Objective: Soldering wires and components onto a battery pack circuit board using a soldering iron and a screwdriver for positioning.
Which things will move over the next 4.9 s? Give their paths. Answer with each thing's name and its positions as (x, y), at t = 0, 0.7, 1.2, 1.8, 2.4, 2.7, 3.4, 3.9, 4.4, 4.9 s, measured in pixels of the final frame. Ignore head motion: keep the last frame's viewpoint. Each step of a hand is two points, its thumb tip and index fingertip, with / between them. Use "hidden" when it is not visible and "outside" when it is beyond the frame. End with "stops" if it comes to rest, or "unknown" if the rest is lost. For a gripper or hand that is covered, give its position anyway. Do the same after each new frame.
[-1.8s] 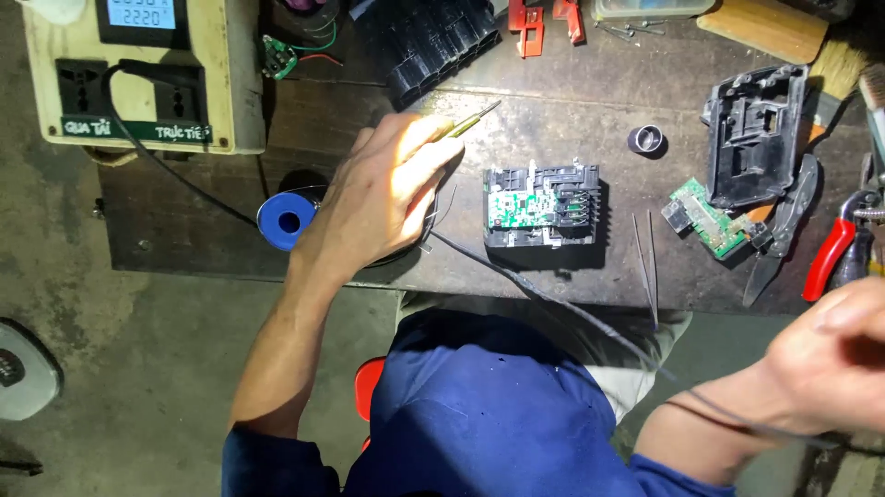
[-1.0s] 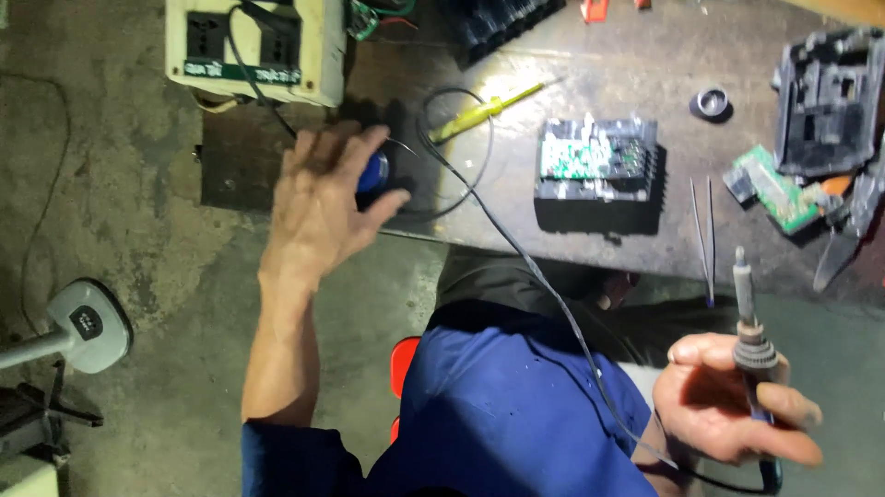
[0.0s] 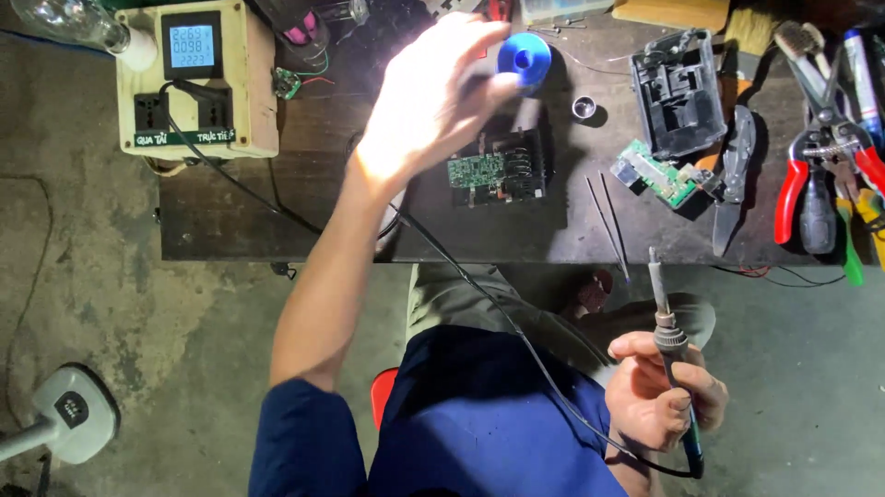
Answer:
blue-handled soldering iron: (672, 348) (648, 328) (652, 313) (628, 277) (619, 270) (621, 274) (622, 275) (611, 256) (616, 281) (578, 309)
battery pack with green circuit board: (495, 170) (498, 170) (499, 195) (492, 192) (500, 190) (500, 188) (505, 188) (507, 186) (496, 190) (509, 196)
left hand: (518, 83)/(502, 26) (459, 222)/(453, 148) (466, 230)/(455, 194) (455, 221)/(441, 190) (459, 209)/(458, 201) (459, 205)/(459, 196) (460, 194)/(464, 191) (464, 184)/(464, 194) (440, 214)/(435, 177) (500, 248)/(465, 220)
right hand: (688, 405)/(677, 369) (654, 380)/(658, 346) (656, 354)/(658, 336) (607, 324)/(632, 302) (604, 314)/(624, 297) (618, 304)/(627, 295) (605, 310)/(626, 297) (594, 299)/(611, 278) (638, 301)/(612, 313) (583, 334)/(599, 310)

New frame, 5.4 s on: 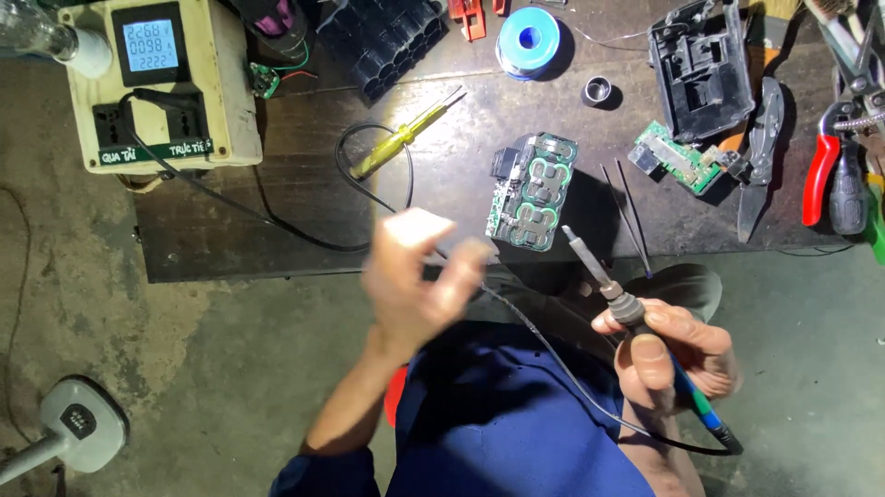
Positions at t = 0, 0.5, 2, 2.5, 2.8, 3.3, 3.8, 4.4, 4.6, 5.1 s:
blue-handled soldering iron: (635, 320) (614, 319) (582, 310) (593, 313) (615, 319) (599, 310) (602, 306) (593, 306) (587, 303) (581, 306)
yellow tester screwdriver: (402, 137) (408, 135) (395, 214) (389, 216) (361, 197) (373, 214) (363, 248) (403, 268) stops
left hand: (478, 243)/(448, 222) (389, 159)/(382, 144) (376, 235)/(371, 216) (370, 247)/(365, 222) (351, 245)/(368, 234) (395, 276)/(384, 239) (368, 286)/(359, 265) (412, 270)/(403, 248) (421, 275)/(408, 258) (420, 269)/(405, 251)
right hand: (642, 343)/(655, 319) (604, 320)/(611, 311) (573, 313)/(582, 306) (587, 319)/(602, 310) (615, 327)/(628, 310) (602, 325)/(613, 306) (595, 318)/(599, 303) (580, 316)/(596, 301) (574, 310)/(588, 297) (569, 314)/(586, 302)

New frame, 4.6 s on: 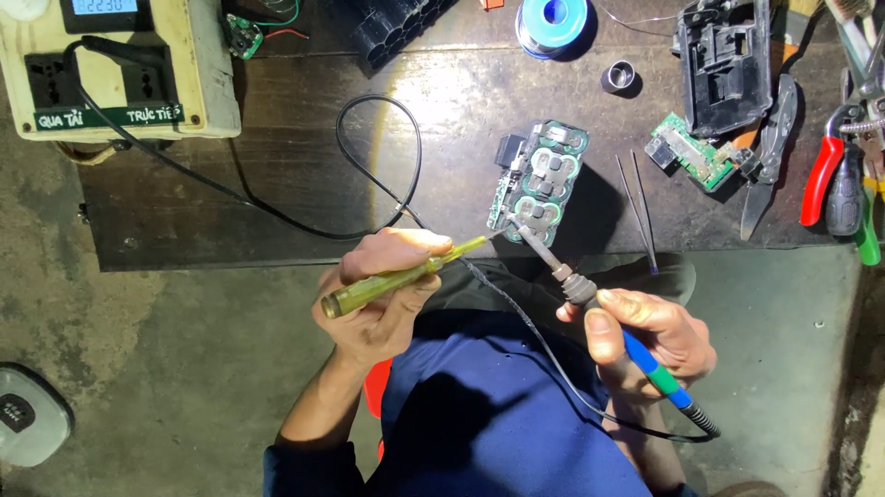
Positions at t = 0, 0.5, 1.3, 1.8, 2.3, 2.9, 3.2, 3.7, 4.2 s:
yellow tester screwdriver: (418, 271) (411, 264) (419, 259) (426, 279) (429, 284) (432, 285) (424, 280) (426, 282) (418, 272)
left hand: (435, 281)/(420, 261) (431, 273)/(415, 253) (430, 267)/(419, 250) (448, 279)/(442, 265) (445, 281)/(445, 264) (443, 278)/(446, 266) (444, 281)/(436, 266) stops
right hand: (585, 315)/(599, 301) (581, 319)/(599, 307) (587, 310)/(593, 303) (601, 305)/(603, 294) (610, 297)/(600, 304) (590, 309)/(603, 303) stops

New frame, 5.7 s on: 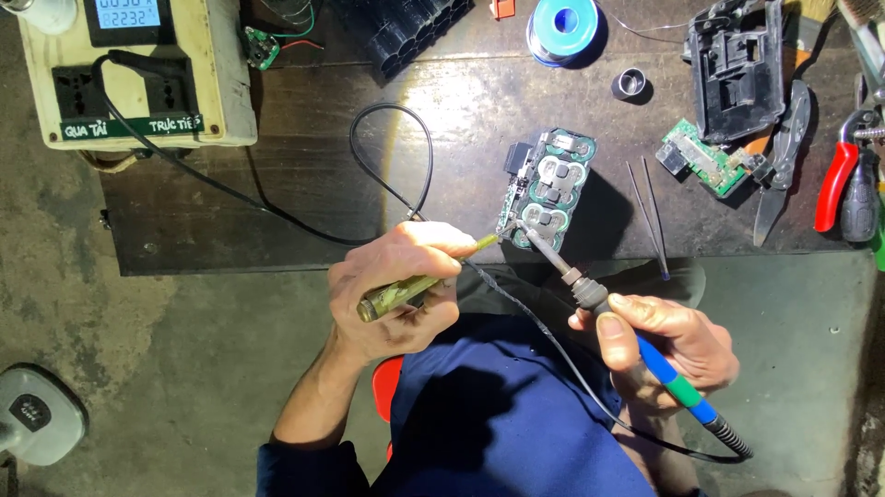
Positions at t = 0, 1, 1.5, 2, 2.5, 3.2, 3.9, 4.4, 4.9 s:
blue-handled soldering iron: (611, 315) (613, 316) (615, 317) (629, 322) (678, 279) (649, 235) (643, 236) stops
left hand: (445, 286)/(453, 269) (446, 284)/(452, 268) (445, 279)/(454, 270) (445, 279)/(455, 269) (449, 284)/(457, 266) (440, 270)/(452, 259) stops
right hand: (604, 304)/(608, 307) (606, 316)/(606, 310) (608, 317)/(620, 309) (627, 322)/(635, 314) (707, 297)/(642, 286) (650, 290)/(639, 253) (642, 263)/(625, 251) (646, 255)/(630, 247) (645, 256)/(630, 250)

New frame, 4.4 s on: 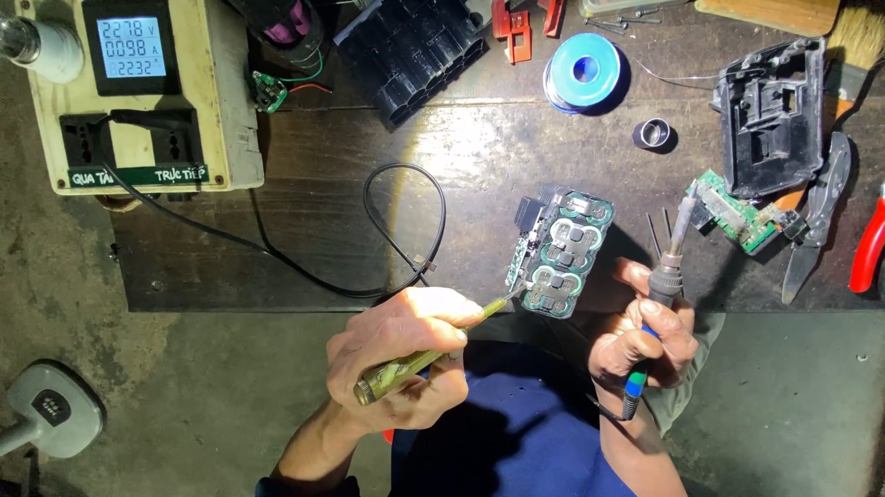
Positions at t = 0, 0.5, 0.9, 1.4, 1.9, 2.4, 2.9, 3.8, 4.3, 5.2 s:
blue-handled soldering iron: (662, 294) (662, 295) (663, 293) (662, 294) (664, 295) (665, 291) (665, 294) (667, 320) (685, 327) (736, 360)
battery pack with green circuit board: (560, 253) (560, 253) (560, 253) (560, 253) (560, 253) (560, 253) (560, 253) (560, 253) (560, 253) (578, 251)
yellow tester screwdriver: (436, 351) (436, 352) (435, 350) (434, 350) (435, 352) (437, 352) (439, 359) (325, 242) (316, 178) (316, 178)
left hand: (443, 344)/(455, 339) (445, 343)/(456, 339) (439, 348)/(454, 345) (442, 349)/(454, 343) (444, 350)/(456, 345) (451, 349)/(459, 351) (447, 352)/(460, 369) (346, 234)/(335, 209) (418, 258)/(375, 222) (608, 329)/(519, 280)
right hand: (665, 317)/(649, 308) (665, 320)/(649, 313) (659, 322)/(652, 309) (661, 320)/(650, 308) (661, 324)/(650, 309) (655, 314)/(646, 305) (629, 318)/(651, 290) (594, 335)/(656, 337) (588, 362)/(658, 354) (662, 369)/(715, 383)

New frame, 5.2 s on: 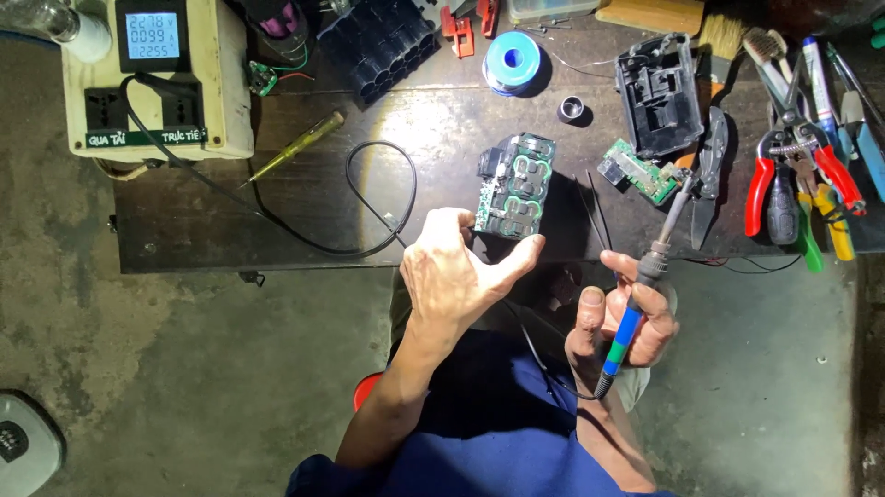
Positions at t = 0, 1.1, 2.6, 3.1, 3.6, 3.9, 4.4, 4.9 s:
blue-handled soldering iron: (649, 276) (634, 280) (633, 236) (595, 182) (594, 149) (629, 153) (658, 210) (641, 234)
battery pack with green circuit board: (514, 188) (468, 197) (497, 195) (493, 192) (489, 191) (497, 195) stops
left hand: (540, 245)/(470, 219) (493, 242)/(438, 228) (503, 251)/(500, 196) (501, 249)/(501, 207) (503, 241)/(503, 203) (504, 246)/(502, 209) (504, 245)/(504, 208) (507, 247)/(508, 204)
right hand: (594, 294)/(634, 297) (581, 294)/(618, 293) (582, 245)/(617, 250) (527, 195)/(582, 175) (519, 193)/(586, 148) (549, 189)/(619, 155) (607, 235)/(655, 222) (596, 264)/(634, 251)

